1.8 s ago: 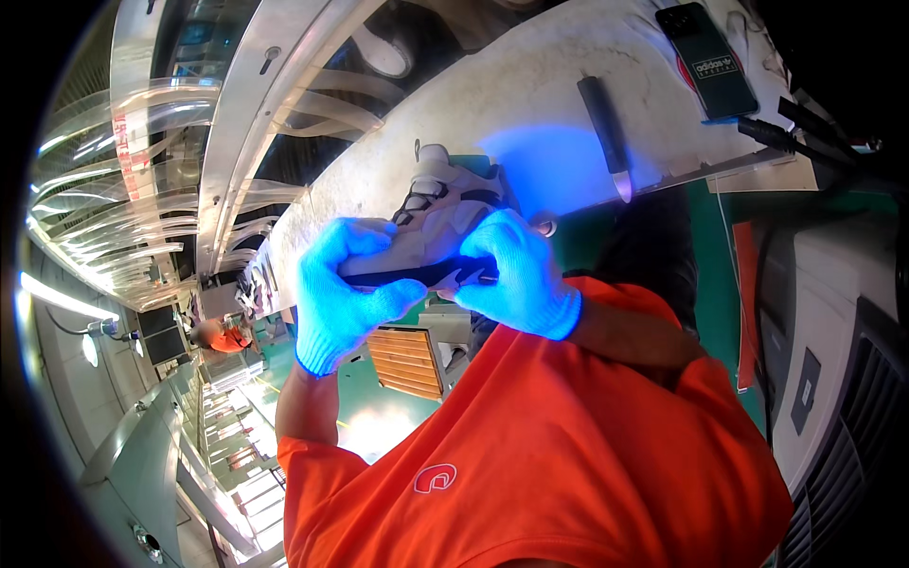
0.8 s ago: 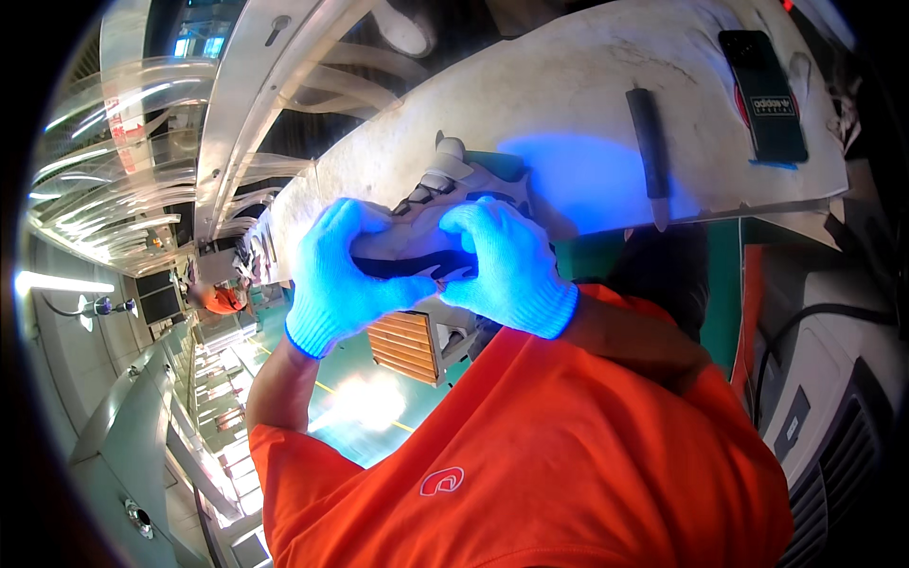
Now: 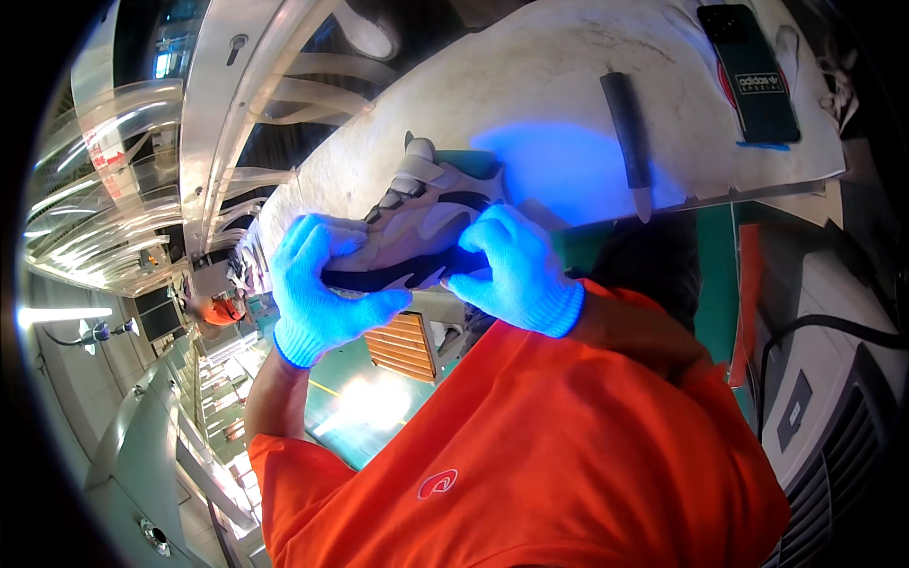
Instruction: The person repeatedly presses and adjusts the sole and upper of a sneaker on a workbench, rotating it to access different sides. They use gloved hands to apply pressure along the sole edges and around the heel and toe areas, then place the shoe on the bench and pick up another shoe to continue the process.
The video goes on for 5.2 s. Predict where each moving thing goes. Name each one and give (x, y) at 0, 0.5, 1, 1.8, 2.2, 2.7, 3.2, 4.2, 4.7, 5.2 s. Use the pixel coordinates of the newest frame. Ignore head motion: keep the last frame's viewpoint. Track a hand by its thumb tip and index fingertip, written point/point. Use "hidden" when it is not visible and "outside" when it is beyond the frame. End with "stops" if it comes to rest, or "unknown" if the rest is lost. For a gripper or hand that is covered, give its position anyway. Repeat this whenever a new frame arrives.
white, pink and black sneaker on a green last: (419, 230) (412, 229) (420, 228) (432, 228) (419, 246) (485, 218) (495, 258) (462, 280) (464, 288) (449, 296)
left hand: (404, 295)/(356, 246) (351, 226)/(362, 204) (409, 267)/(387, 233) (442, 272)/(388, 235) (422, 267)/(396, 227) (495, 321)/(481, 236) (546, 309)/(511, 280) (490, 393)/(470, 378) (507, 399)/(483, 347) (489, 359)/(453, 288)
right hand: (454, 275)/(469, 245) (441, 274)/(448, 225) (451, 276)/(456, 230) (450, 282)/(447, 238) (454, 290)/(445, 231) (525, 264)/(539, 187) (463, 367)/(438, 280) (482, 420)/(449, 366) (491, 410)/(460, 378) (459, 376)/(433, 340)

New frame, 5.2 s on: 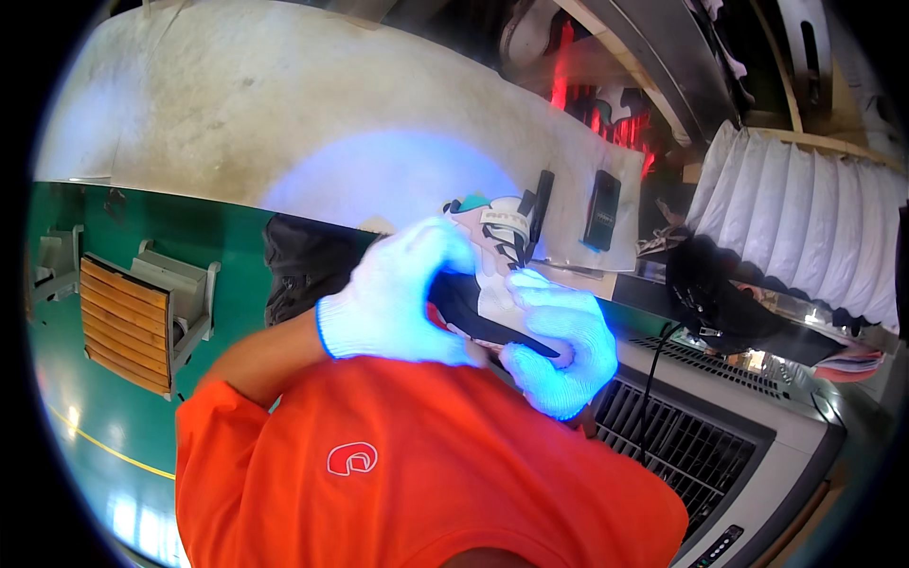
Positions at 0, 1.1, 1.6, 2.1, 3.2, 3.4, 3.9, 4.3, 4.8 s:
white, pink and black sneaker on a green last: (483, 277) (469, 180) (466, 206) (469, 198) (473, 209) (455, 195) (459, 158) (540, 171) (552, 229)
left hand: (478, 345)/(466, 270) (467, 265)/(493, 229) (426, 245)/(443, 217) (452, 256)/(448, 214) (461, 229)/(475, 193) (437, 155)/(451, 122) (431, 177)/(477, 97) (509, 204)/(514, 120) (512, 269)/(530, 163)
right hand: (495, 355)/(521, 312) (468, 282)/(500, 224) (468, 268)/(504, 216) (457, 256)/(499, 207) (458, 276)/(498, 203) (462, 273)/(527, 201) (537, 154)/(487, 141) (586, 212)/(591, 127) (553, 314)/(605, 171)

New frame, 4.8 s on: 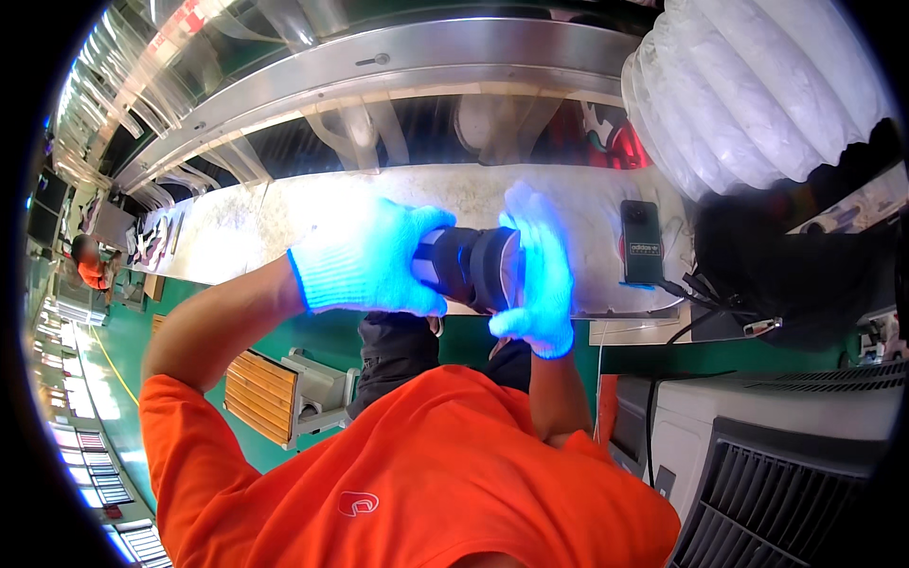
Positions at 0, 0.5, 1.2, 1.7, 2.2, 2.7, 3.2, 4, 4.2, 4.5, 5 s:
white, pink and black sneaker on a green last: (472, 266) (481, 268) (495, 275) (525, 283) (532, 310) (407, 291) (383, 284) (382, 282) (394, 289) (405, 292) (403, 285)
black-handled scraper knife: (551, 253) (551, 253) (551, 253) (551, 253) (551, 253) (551, 253) (484, 264) (433, 261) (449, 267) (459, 269) (471, 257)
left hand: (439, 306)/(444, 222) (430, 304)/(453, 221) (434, 298)/(481, 225) (456, 311)/(492, 243) (489, 334)/(505, 283) (411, 369)/(363, 240) (367, 345)/(353, 245) (389, 342)/(385, 235) (397, 343)/(397, 235) (409, 348)/(415, 242) (399, 352)/(397, 267)
right hand: (486, 342)/(529, 195) (479, 354)/(524, 219) (475, 354)/(541, 229) (545, 364)/(572, 230) (531, 326)/(548, 249) (507, 277)/(560, 232) (482, 223)/(478, 228) (493, 192)/(455, 227) (511, 197)/(480, 239) (527, 193)/(490, 234) (508, 191)/(483, 229)

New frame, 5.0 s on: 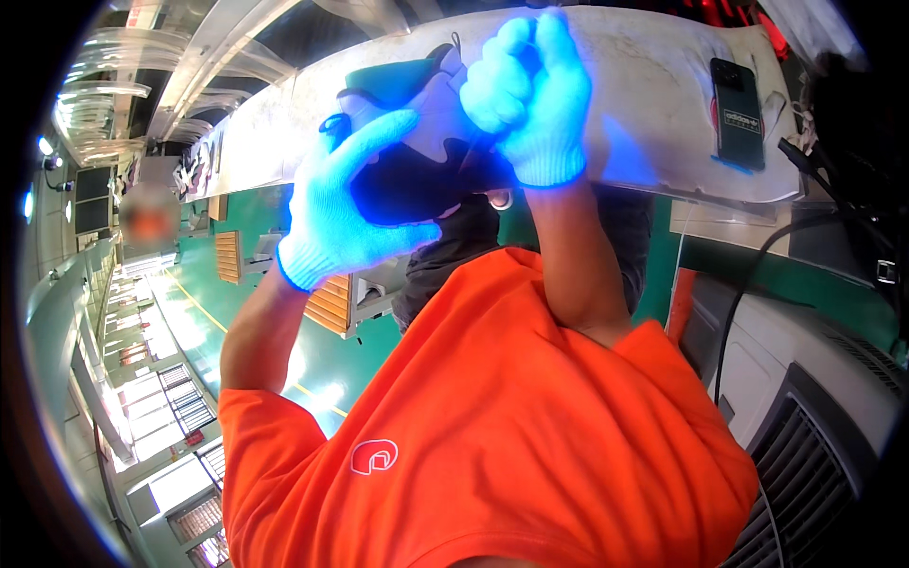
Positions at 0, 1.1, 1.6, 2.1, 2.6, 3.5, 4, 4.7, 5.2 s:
white, pink and black sneaker on a green last: (423, 139) (401, 147) (399, 145) (414, 140) (417, 139) (467, 122) (481, 116) (475, 144) (471, 139)
black-handled scraper knife: (508, 97) (449, 107) (447, 103) (486, 115) (450, 82) (538, 59) (544, 61) (529, 118) (527, 112)
left hand: (426, 223)/(411, 118) (393, 178)/(374, 138) (393, 179)/(372, 120) (412, 181)/(363, 96) (400, 128)/(385, 106) (417, 172)/(408, 113) (481, 171)/(476, 57) (459, 185)/(518, 102) (473, 199)/(490, 130)
right hand: (554, 15)/(520, 58) (492, 31)/(450, 61) (465, 33)/(438, 65) (550, 37)/(507, 61) (472, 25)/(455, 53) (506, 75)/(526, 87) (517, 60)/(531, 73) (582, 51)/(538, 79) (570, 47)/(538, 94)

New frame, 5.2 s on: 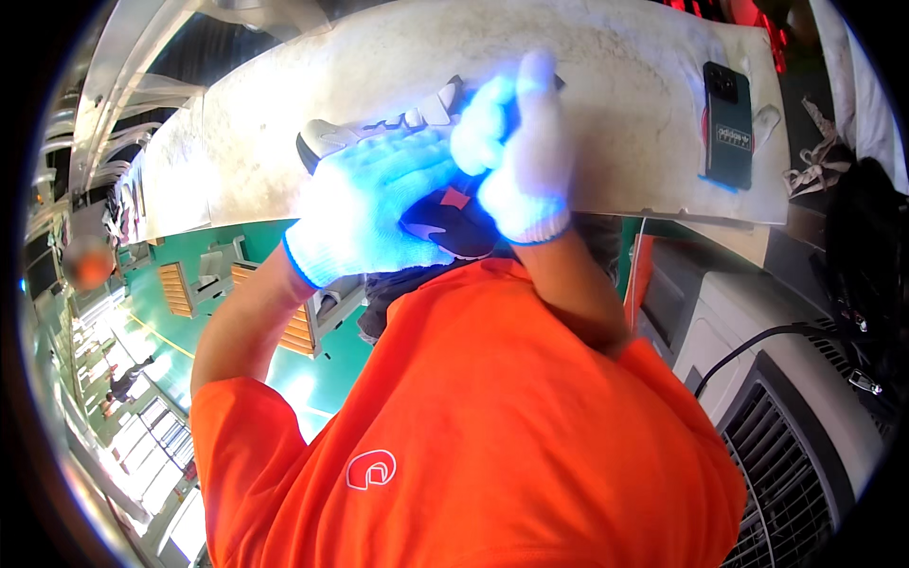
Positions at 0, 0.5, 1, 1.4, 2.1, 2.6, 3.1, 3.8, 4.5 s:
white, pink and black sneaker on a green last: (426, 177) (433, 169) (439, 174) (435, 166) (445, 147) (433, 175) (427, 183) (403, 164) (419, 151)
black-handled scraper knife: (497, 145) (517, 156) (528, 152) (526, 143) (526, 54) (643, 76) stops
left hand: (438, 248)/(450, 166) (449, 240)/(447, 165) (457, 247)/(452, 174) (459, 244)/(449, 173) (427, 207)/(429, 67) (456, 221)/(398, 127) (454, 226)/(396, 159) (301, 220)/(255, 180) (369, 170)/(338, 123)
right hand: (552, 55)/(511, 121) (612, 89)/(559, 110) (579, 66)/(552, 104) (568, 66)/(546, 102) outside/(528, 12) (551, 164)/(563, 82) (487, 251)/(475, 180) (456, 196)/(480, 133) (457, 192)/(493, 122)

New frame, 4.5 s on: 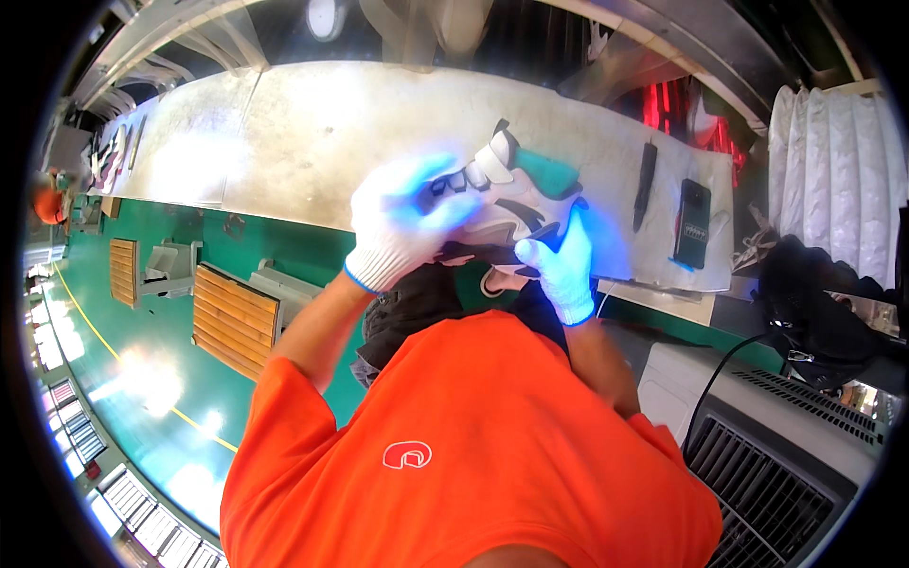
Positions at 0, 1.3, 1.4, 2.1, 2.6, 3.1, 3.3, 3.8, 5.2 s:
white, pink and black sneaker on a green last: (494, 202) (473, 247) (469, 213) (502, 140) (483, 131) (490, 137) (494, 148) (585, 86) hidden
black-handled scraper knife: (645, 185) (645, 185) (645, 185) (648, 163) (558, 219) (554, 223) (599, 212) hidden (598, 233)
white lasted shoe upper: (325, 17) (325, 17) (325, 17) (325, 17) (325, 17) (325, 17) (325, 17) (325, 17) (301, 43)
left hand: (459, 203)/(431, 155) (411, 209)/(404, 178) (399, 167)/(395, 153) (476, 183)/(485, 103) (461, 168)/(468, 87) (474, 172)/(470, 94) (461, 197)/(460, 115) (439, 226)/(388, 177) (340, 21)/(317, 19)
right hand: (517, 241)/(543, 196) (513, 263)/(508, 207) (509, 258)/(513, 180) (620, 158)/(661, 150) (532, 207)/(539, 198) (538, 214)/(547, 209) (562, 200)/(603, 171) (628, 182)/(647, 111) outside

